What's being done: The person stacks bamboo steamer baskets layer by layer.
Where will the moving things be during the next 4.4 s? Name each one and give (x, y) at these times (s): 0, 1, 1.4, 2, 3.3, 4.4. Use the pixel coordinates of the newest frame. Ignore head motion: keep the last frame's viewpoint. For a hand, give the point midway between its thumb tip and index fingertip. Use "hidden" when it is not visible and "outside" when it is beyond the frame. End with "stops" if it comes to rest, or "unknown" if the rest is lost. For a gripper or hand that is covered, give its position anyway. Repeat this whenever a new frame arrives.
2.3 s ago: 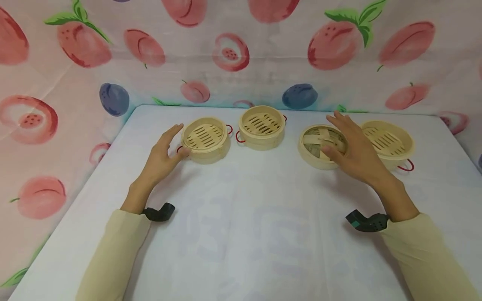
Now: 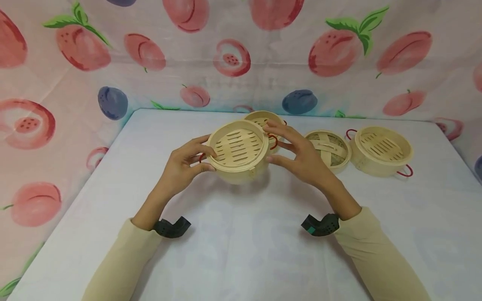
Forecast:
bamboo steamer basket with red handles: (239, 150) (265, 170) (272, 177) (276, 180) stops
left hand: (216, 162) (242, 174) (250, 181) (255, 183) (256, 184) (247, 156)
right hand: (268, 145) (291, 175) (298, 184) (302, 189) (302, 192) (302, 184)

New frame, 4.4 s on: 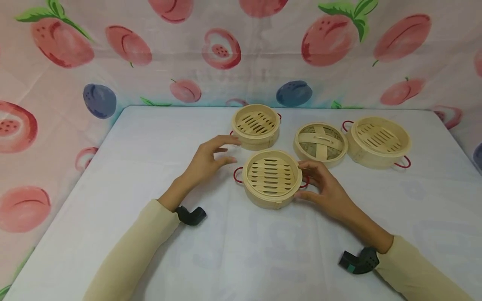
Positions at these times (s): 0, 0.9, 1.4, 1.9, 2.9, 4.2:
bamboo steamer basket with red handles: (256, 126) (256, 126) (252, 129) (248, 126) (253, 134) (269, 157)
left hand: (240, 153) (241, 133) (239, 137) (235, 134) (238, 147) (251, 171)

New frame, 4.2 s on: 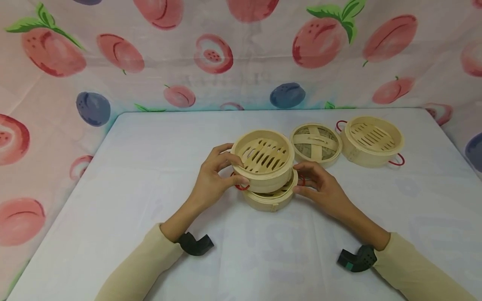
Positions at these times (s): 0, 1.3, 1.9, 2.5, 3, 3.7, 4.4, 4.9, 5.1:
bamboo steamer basket with red handles: (263, 160) (266, 165) (268, 166) (268, 167) stops
left hand: (245, 174) (247, 180) stops
right hand: (295, 177) (301, 147) (295, 154) (296, 161) (298, 168) (298, 165) (300, 169) (300, 170) unknown

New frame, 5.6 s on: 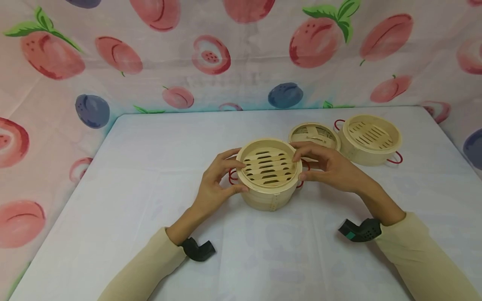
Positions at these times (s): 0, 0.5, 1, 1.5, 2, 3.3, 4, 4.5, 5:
bamboo steamer basket with red handles: (370, 140) (370, 140) (370, 140) (370, 140) (370, 140) (377, 121) (362, 117) (353, 117) (336, 124)
right hand: (298, 170) (319, 150) (370, 126) (387, 134) (384, 147) (396, 134) (383, 129) (372, 127) (358, 135)

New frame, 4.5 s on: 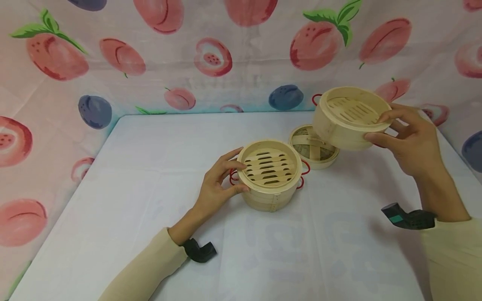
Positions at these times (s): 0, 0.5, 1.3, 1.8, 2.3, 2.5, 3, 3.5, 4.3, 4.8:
bamboo steamer basket with red handles: (269, 170) (269, 170) (268, 171) (268, 171) (268, 172) (267, 174) (267, 178) (269, 187) stops
bamboo steamer basket with red handles: (352, 118) (335, 124) (312, 135) (306, 138) (299, 140) (295, 142) (288, 146) (278, 151) (271, 155) (270, 157)
right hand: (372, 129) (357, 137) (334, 146) (329, 146) (323, 151) (320, 154) (313, 157) (304, 163) (297, 167) (296, 174)

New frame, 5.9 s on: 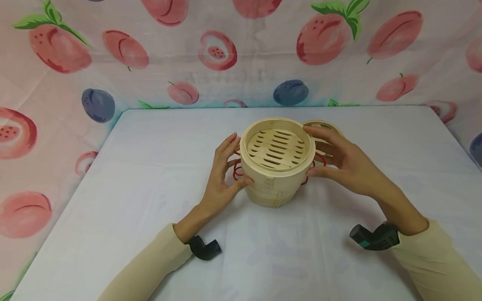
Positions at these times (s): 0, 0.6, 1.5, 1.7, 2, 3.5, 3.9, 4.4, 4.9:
left hand: (247, 159) (252, 166) stops
right hand: (307, 152) (309, 151) (307, 151) (307, 150) (307, 149) (341, 141) (333, 149) stops

